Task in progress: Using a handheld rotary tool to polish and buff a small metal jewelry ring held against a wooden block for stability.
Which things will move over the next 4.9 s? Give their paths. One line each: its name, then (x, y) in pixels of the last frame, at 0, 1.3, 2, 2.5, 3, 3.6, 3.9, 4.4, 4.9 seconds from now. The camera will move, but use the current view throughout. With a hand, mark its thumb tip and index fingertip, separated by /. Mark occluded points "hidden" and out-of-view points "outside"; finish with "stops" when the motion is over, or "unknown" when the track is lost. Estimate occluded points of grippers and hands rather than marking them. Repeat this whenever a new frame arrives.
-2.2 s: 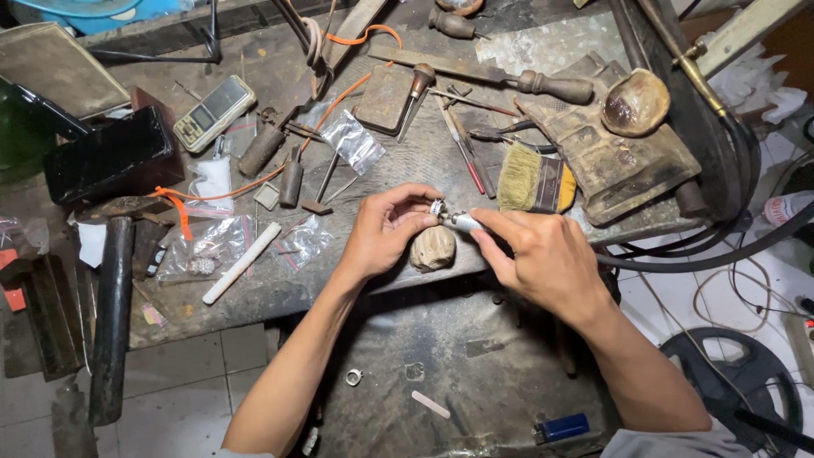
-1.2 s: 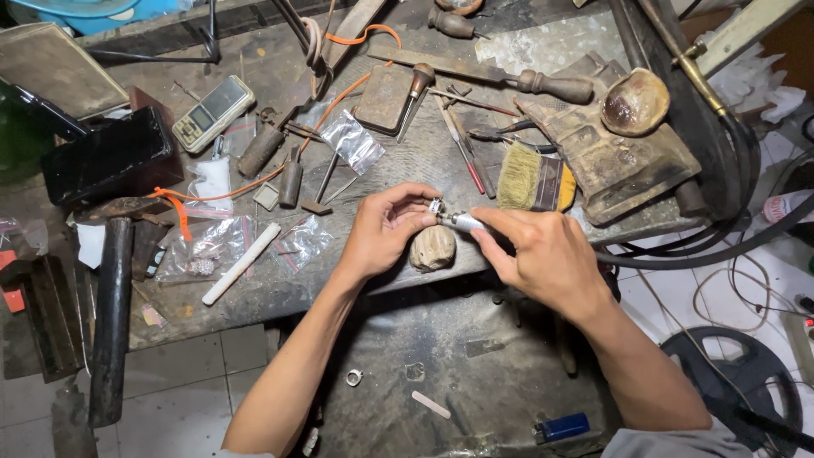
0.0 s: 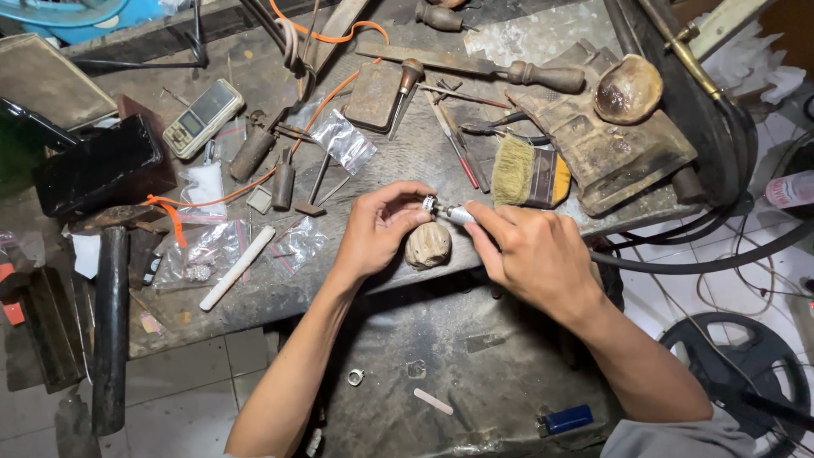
small silver ring: (429, 204) (429, 205) (429, 204) (427, 205) (426, 206) (426, 206) (417, 190) (405, 192) (425, 196)
left hand: (433, 213)/(431, 185) (431, 213)/(430, 186) (431, 214)/(430, 187) (431, 213)/(430, 189) (431, 213)/(430, 191) (430, 214)/(428, 193) (420, 202)/(417, 170) (416, 195)/(408, 176) (427, 209)/(422, 178)

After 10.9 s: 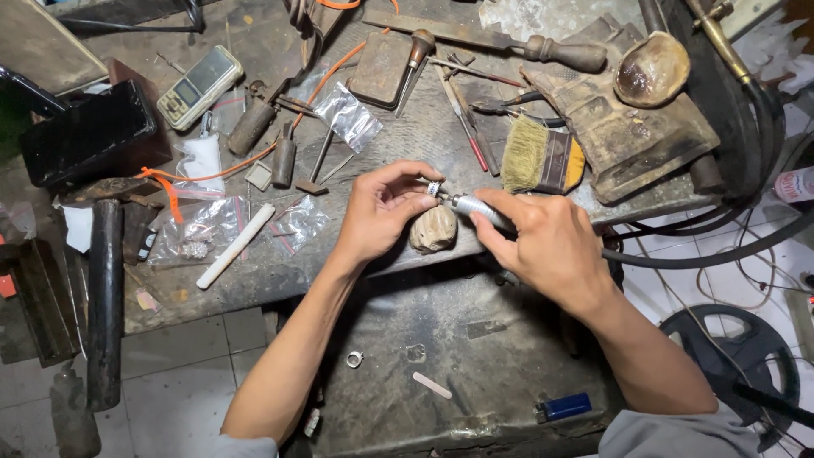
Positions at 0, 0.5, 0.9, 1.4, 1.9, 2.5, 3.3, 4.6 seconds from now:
right hand: (476, 217)/(475, 203) (475, 214)/(475, 200) (492, 212)/(496, 197) (476, 215)/(480, 200) (476, 219)/(477, 205) (475, 214)/(479, 201) (489, 210)/(488, 195) (486, 212)/(485, 198)

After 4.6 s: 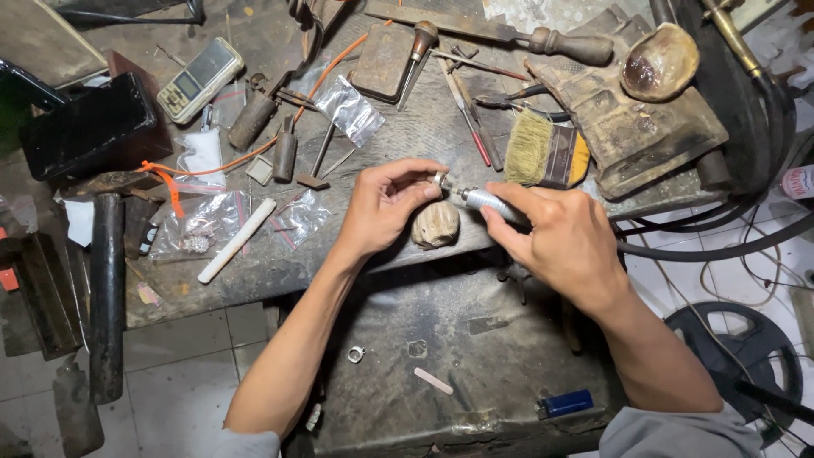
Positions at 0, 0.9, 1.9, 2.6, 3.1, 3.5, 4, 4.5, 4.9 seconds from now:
left hand: (442, 187)/(444, 161) (439, 185)/(442, 163) (445, 191)/(428, 177) (443, 195)/(431, 158) (441, 193)/(438, 162) stops

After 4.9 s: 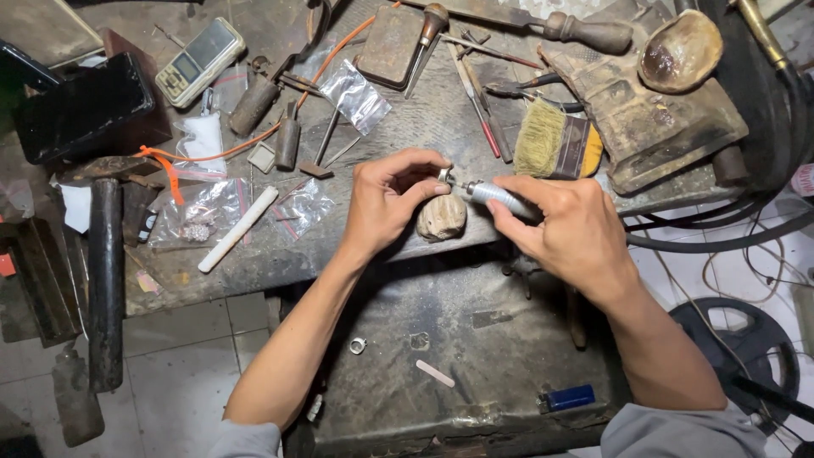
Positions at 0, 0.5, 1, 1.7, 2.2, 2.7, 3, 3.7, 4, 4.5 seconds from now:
small silver ring: (444, 176) (443, 175) (439, 170) (426, 156) (426, 161) (421, 154) (428, 156) (449, 171) stops
silver rotary tool handpiece: (496, 197) (496, 196) (510, 184) (519, 185) (503, 180) (501, 177) (497, 188) (499, 192) (494, 197) (490, 201)
wide yellow-handled paintbrush: (558, 142) (558, 142) (558, 142) (557, 140) (540, 119) stops
left hand: (453, 183)/(448, 160) (452, 182)/(447, 161) (446, 178)/(439, 157) (431, 171)/(423, 142) (432, 176)/(422, 143) (428, 169)/(421, 138) (427, 166)/(426, 140) (449, 184)/(447, 149) (450, 187)/(449, 155) (449, 187)/(450, 157)
right hand: (498, 202)/(495, 190) (498, 201)/(496, 188) (506, 190)/(508, 173) (517, 195)/(538, 192) (497, 186)/(514, 174) (503, 188)/(502, 162) (501, 197)/(496, 175) (504, 201)/(497, 183) (499, 204)/(493, 189) (492, 208)/(487, 191)

